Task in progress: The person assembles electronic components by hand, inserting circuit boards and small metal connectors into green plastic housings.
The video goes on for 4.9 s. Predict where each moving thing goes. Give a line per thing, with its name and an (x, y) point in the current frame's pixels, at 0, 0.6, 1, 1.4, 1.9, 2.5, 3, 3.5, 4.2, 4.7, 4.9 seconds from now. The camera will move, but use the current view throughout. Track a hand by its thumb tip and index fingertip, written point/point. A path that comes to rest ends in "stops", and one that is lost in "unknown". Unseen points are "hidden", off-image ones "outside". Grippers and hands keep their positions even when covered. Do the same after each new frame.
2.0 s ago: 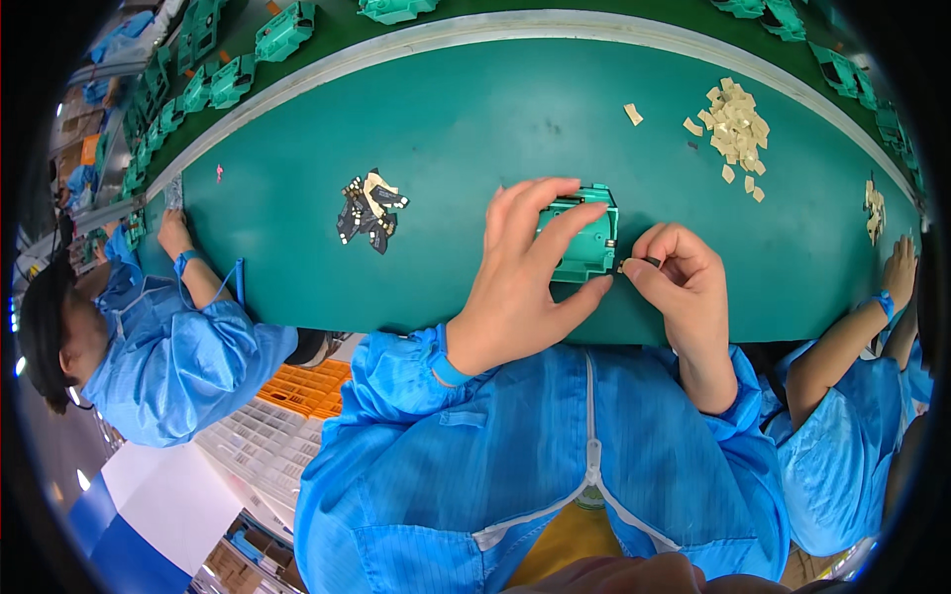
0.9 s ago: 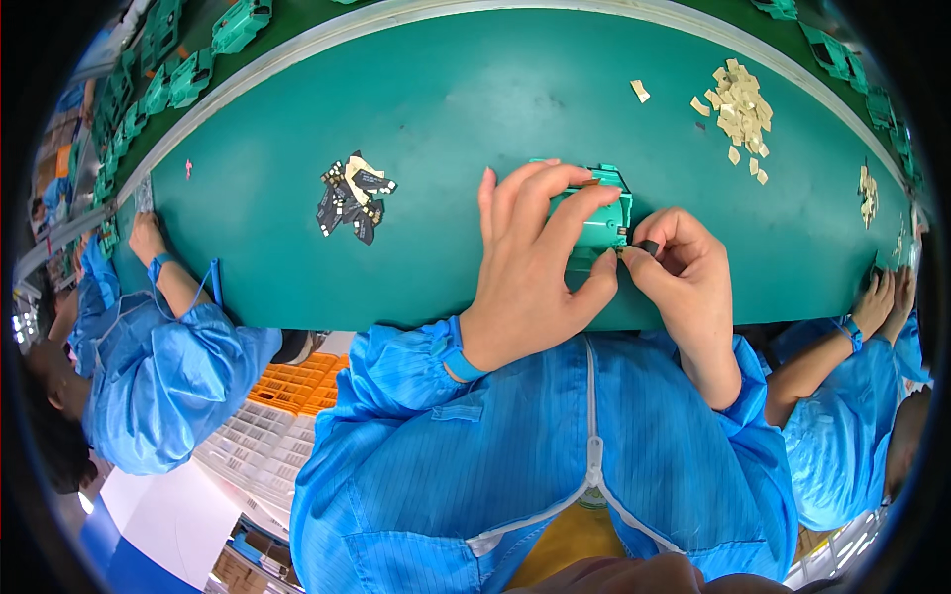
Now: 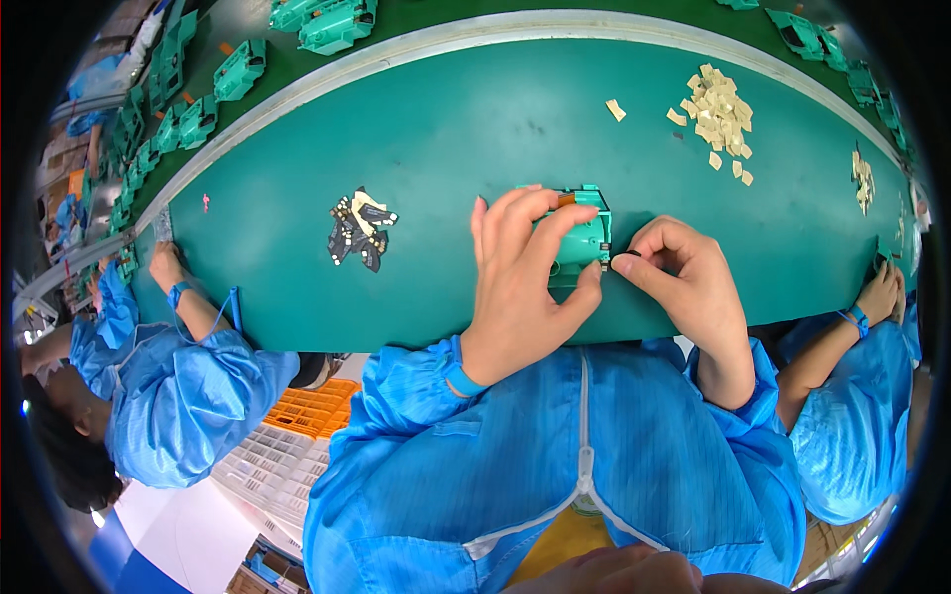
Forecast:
green plastic housing: (580, 232) (575, 246) (572, 266) (572, 257) (576, 260) (574, 263) (576, 259) (581, 259) (580, 271) (540, 262) (520, 263)
small black flexible circuit strip: (624, 257) (617, 248) (616, 250) (600, 273) (590, 275) (581, 287) (582, 287) (582, 289) (598, 273) (586, 274) hidden
left hand: (582, 272)/(589, 214) (601, 272)/(588, 208) (590, 278)/(583, 207) (583, 290)/(574, 212) (565, 294)/(568, 213) (550, 297)/(561, 223) (553, 297)/(559, 226) (558, 300)/(563, 228) (577, 313)/(572, 212) (572, 292)/(554, 205) (559, 291)/(540, 212)
right hand: (619, 260)/(638, 267) (615, 255)/(633, 256) (615, 260)/(625, 252) (606, 272)/(619, 281) (596, 285)/(609, 288) (592, 296)/(606, 293) (596, 295)/(612, 295) (602, 298)/(617, 304) (607, 258)/(619, 215) (596, 261)/(594, 189) (574, 274)/(562, 189)

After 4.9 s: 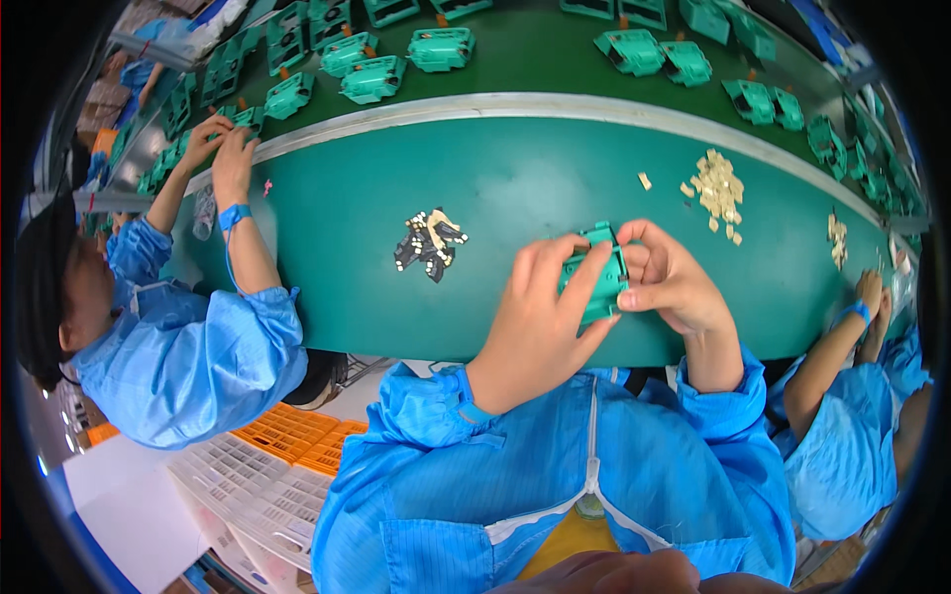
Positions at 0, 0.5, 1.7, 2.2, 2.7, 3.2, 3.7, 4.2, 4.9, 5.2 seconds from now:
green plastic housing: (597, 273) (538, 50) stops
small black flexible circuit strip: hidden hidden (664, 191) (658, 206) (662, 208) (668, 211) (673, 211) (674, 213) (696, 214) (764, 185)
left hand: (604, 315)/(606, 244) (517, 282)/(496, 246) (658, 217)/(675, 182) (653, 203)/(649, 187) (653, 210)/(657, 201) (656, 219)/(662, 210) (662, 220)/(666, 213) (663, 219)/(670, 214) (665, 212)/(667, 207) (701, 192)/(703, 192)
right hand: (619, 299)/(611, 237) (563, 44)/(572, 46) (663, 198)/(647, 181) (665, 215)/(656, 209) (664, 216)/(660, 211) (673, 219)/(678, 206) (680, 220)/(686, 205) (681, 221)/(689, 207) (709, 216)/(710, 203) (764, 193)/(763, 184)

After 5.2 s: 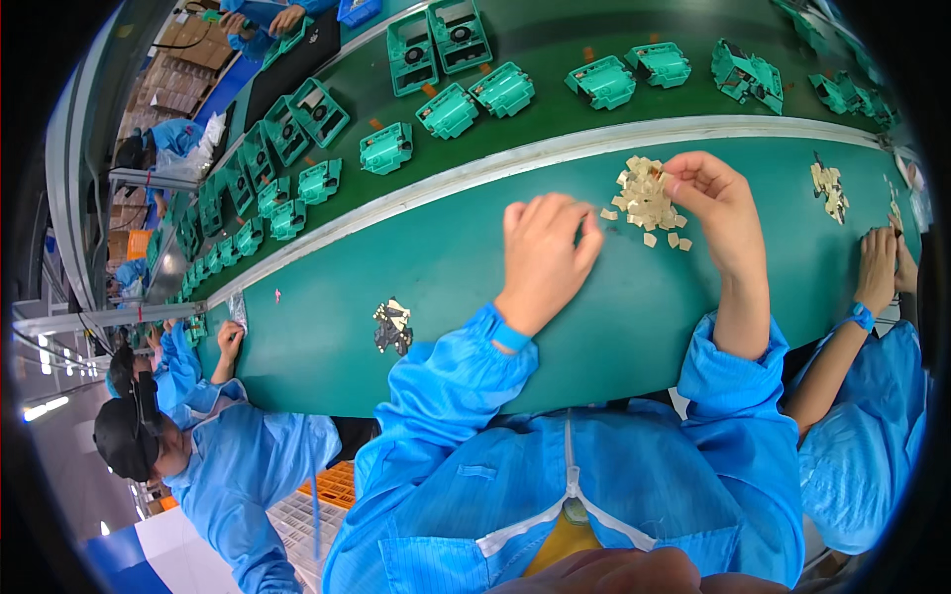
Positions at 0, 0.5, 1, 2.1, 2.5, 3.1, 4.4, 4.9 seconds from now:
green plastic housing: (731, 68) (731, 68) (731, 68) (731, 68) (731, 68) (731, 68) (610, 303) (615, 312)
small black flexible circuit strip: (661, 177) (653, 177) (631, 216) (647, 207) (678, 186) (655, 217) (657, 303) (659, 328)
left hand: (584, 218)/(584, 218) (604, 207)/(609, 198) (619, 229)/(617, 216) (629, 223)/(629, 216) (626, 205)/(628, 200) (638, 238)/(649, 227) (598, 345)/(608, 291) (627, 350)/(623, 307)
right hand: (663, 186)/(660, 175) (663, 181)/(656, 166) (635, 219)/(637, 207) (657, 209)/(662, 205) (677, 188)/(680, 185) (655, 214)/(653, 230) (661, 300)/(666, 310) (656, 335)/(660, 337)

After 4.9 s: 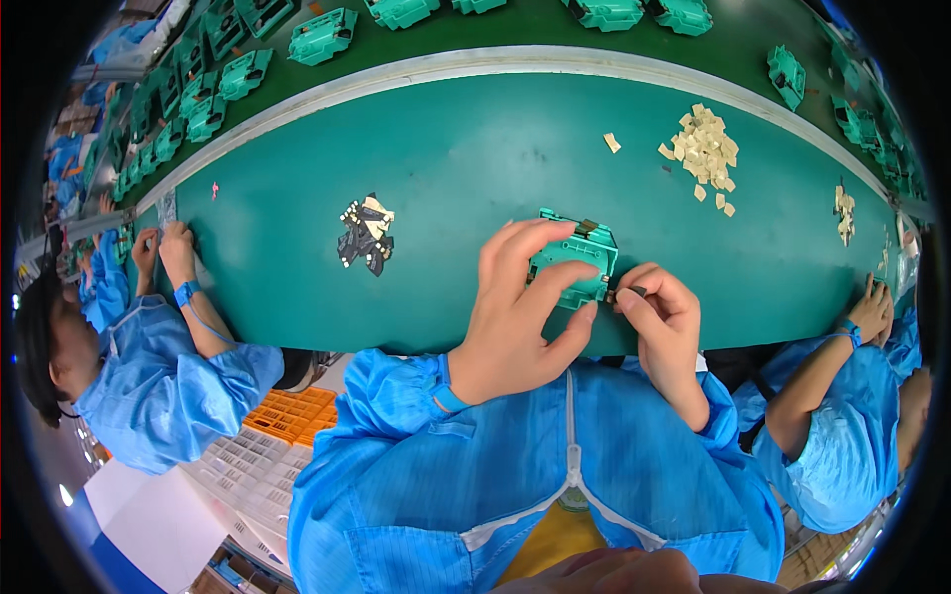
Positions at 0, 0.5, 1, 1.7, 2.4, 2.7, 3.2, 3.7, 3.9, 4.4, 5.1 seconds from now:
left hand: (588, 311)/(595, 263) (591, 312)/(588, 309) (582, 302)/(588, 249) (583, 298)/(591, 254) (589, 298)/(595, 254) unknown

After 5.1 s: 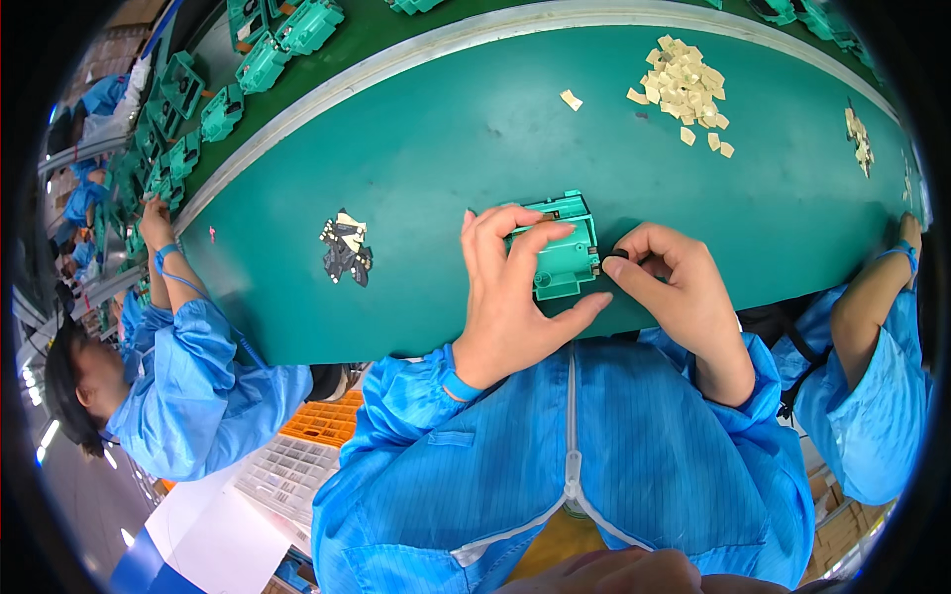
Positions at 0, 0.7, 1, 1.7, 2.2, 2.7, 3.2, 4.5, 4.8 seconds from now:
green plastic housing: (560, 247) (569, 269) (577, 259) (581, 260) (581, 256) (589, 260) (582, 234) outside outside
small black flexible circuit strip: (614, 257) (603, 285) (602, 288) (592, 292) (586, 293) (592, 293) (627, 239) hidden hidden
small black flexible circuit strip: hidden hidden hidden hidden hidden hidden hidden (343, 215) (328, 197)
left hand: (579, 287)/(568, 228) (578, 320)/(553, 248) (574, 310)/(555, 247) (573, 313)/(549, 256) (566, 307)/(549, 254) (579, 308)/(552, 251) (595, 287)/(554, 215) (345, 219)/(333, 221) (317, 209)/(314, 204)
right hand: (610, 265)/(623, 270) (599, 298)/(615, 301) (597, 301)/(613, 297) (599, 300)/(606, 294) (601, 301)/(611, 295) (608, 278)/(637, 238) (639, 200)/(621, 173) (670, 32)/(667, 38) (661, 65)/(651, 72)

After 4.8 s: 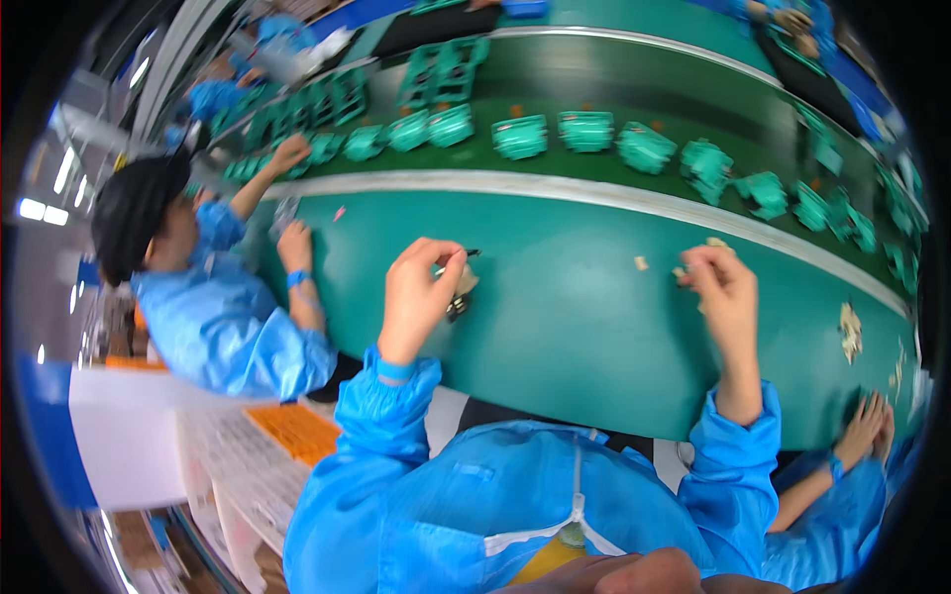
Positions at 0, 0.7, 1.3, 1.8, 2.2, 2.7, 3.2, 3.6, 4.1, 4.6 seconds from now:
small black flexible circuit strip: (468, 254) (666, 271) (668, 276) (683, 274) (687, 277) (699, 277) (745, 268) (747, 270) (750, 269) (745, 279)
left hand: (458, 257)/(455, 253) (656, 266)/(655, 248) (664, 267)/(663, 267) (674, 278)/(675, 270) (674, 282)/(678, 277) (680, 279)/(678, 272) (699, 275)/(702, 270) (714, 278)/(716, 275) (721, 282)/(721, 277) (733, 287)/(735, 276)
right hand: (692, 257)/(685, 260) (665, 281)/(666, 249) (674, 281)/(671, 270) (685, 281)/(683, 278) (694, 285)/(694, 280) (709, 282)/(710, 282) (752, 268)/(745, 262) (755, 269)/(747, 258) (759, 268)/(752, 259) (753, 280)/(753, 274)

